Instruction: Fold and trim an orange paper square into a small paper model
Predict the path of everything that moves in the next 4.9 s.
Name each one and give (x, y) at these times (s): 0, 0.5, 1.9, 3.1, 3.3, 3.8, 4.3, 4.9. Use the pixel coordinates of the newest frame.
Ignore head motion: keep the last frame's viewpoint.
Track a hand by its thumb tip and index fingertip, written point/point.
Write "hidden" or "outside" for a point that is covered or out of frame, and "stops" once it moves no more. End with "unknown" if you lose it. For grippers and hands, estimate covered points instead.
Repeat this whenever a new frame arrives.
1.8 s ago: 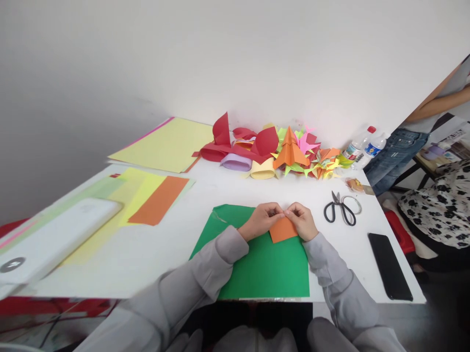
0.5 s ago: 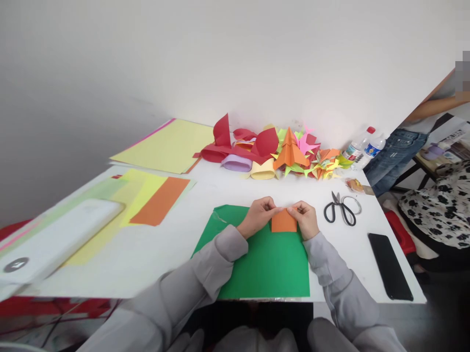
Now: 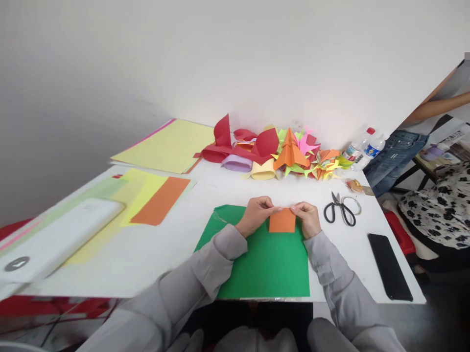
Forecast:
left hand: (284, 209)/(271, 212) (283, 209)/(278, 213) (284, 211)/(283, 212) (283, 210)/(278, 211) (283, 209)/(274, 212) (282, 208)/(271, 211) (284, 211)/(275, 208) (284, 212)/(275, 209)

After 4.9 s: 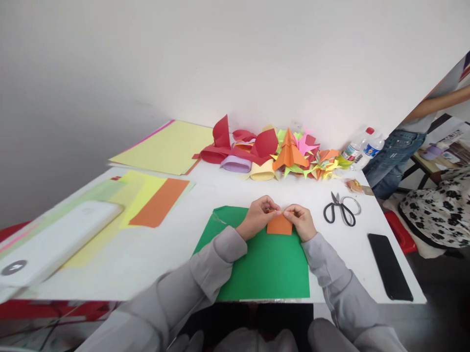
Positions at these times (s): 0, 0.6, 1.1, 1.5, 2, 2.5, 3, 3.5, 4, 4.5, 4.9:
right hand: (283, 213)/(284, 215) (285, 210)/(286, 212) (282, 214)/(286, 216) (283, 212)/(286, 215) (287, 209)/(289, 212) (284, 211)/(285, 214) (291, 206)/(291, 212) (284, 210)/(283, 213) stops

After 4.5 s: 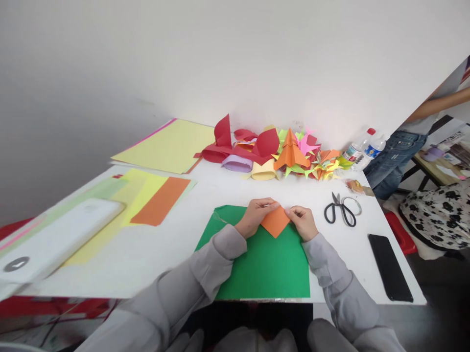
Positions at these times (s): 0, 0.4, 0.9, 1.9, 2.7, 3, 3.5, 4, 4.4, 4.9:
small folded orange paper square: (276, 221) (277, 222) (277, 221) (282, 216) (289, 202) (288, 202) (283, 208) (280, 208) (280, 207) (284, 200)
left hand: (282, 205)/(280, 212) (284, 210)/(280, 216) (284, 210)/(282, 216) (283, 208)/(283, 211) (285, 209)/(279, 216) (285, 209)/(278, 216) (280, 204)/(276, 213) (275, 198)/(275, 204) (273, 196)/(272, 206) (279, 201)/(278, 200)
right hand: (284, 211)/(285, 217) (285, 210)/(288, 219) (285, 210)/(289, 220) (291, 206)/(292, 214) (293, 203)/(293, 212) (294, 202)/(295, 215) (289, 207)/(291, 218) (285, 211)/(286, 215) (290, 206)/(288, 214) (282, 213)/(283, 212)

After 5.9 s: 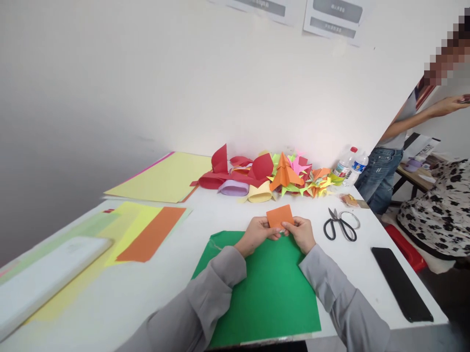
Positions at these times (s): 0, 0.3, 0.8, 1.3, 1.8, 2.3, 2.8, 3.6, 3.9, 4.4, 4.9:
left hand: (283, 230)/(282, 225) (283, 228)/(280, 224) (280, 221)/(277, 231) (272, 215)/(271, 219) (270, 214)/(268, 220) (272, 215)/(271, 221) (273, 216)/(271, 224) (269, 212)/(268, 221) (274, 218)/(269, 230) (270, 214)/(266, 227) (271, 214)/(269, 224)

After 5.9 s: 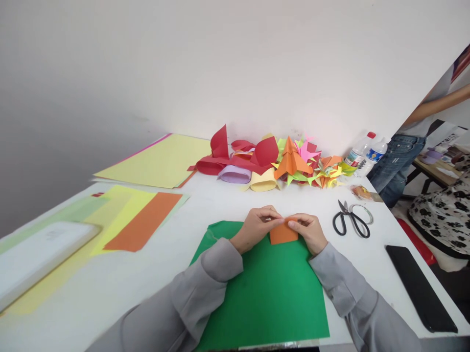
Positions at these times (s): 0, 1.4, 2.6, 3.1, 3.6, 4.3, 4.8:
small folded orange paper square: (283, 231) (283, 231) (284, 228) (292, 219) (285, 228) (293, 221) (292, 220)
left hand: (287, 220)/(285, 223) (288, 224)/(283, 227) (286, 218)/(278, 227) (285, 218)/(274, 233) (283, 213)/(273, 226) (285, 219)/(275, 233) (285, 218)/(271, 232)
right hand: (288, 223)/(285, 222) (289, 223)/(289, 225) (289, 220)/(288, 222) (298, 211)/(297, 213) (289, 219)/(290, 224) (298, 212)/(297, 216) (296, 213)/(296, 218)

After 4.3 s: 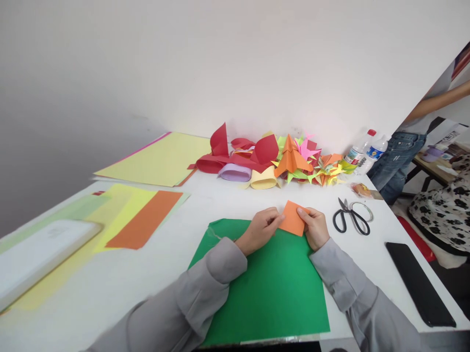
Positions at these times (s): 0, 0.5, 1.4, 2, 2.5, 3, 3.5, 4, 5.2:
small folded orange paper square: (293, 218) (293, 217) (280, 214) (286, 208) (286, 207) (287, 209) (285, 210) (292, 216) (303, 204)
left hand: (286, 216)/(275, 231) (285, 215)/(272, 230) (273, 200)/(270, 212) (288, 224)/(278, 191) (279, 215)/(274, 198) (277, 208)/(272, 207) (278, 204)/(274, 207) (286, 220)/(290, 218) (296, 211)/(302, 211)
right hand: (298, 209)/(297, 214) (297, 210)/(296, 215) (293, 213)/(291, 219) (296, 210)/(295, 213) (301, 207)/(297, 214) (299, 207)/(297, 214) (297, 209)/(296, 208) (302, 207)/(301, 205) (317, 202)/(309, 194)

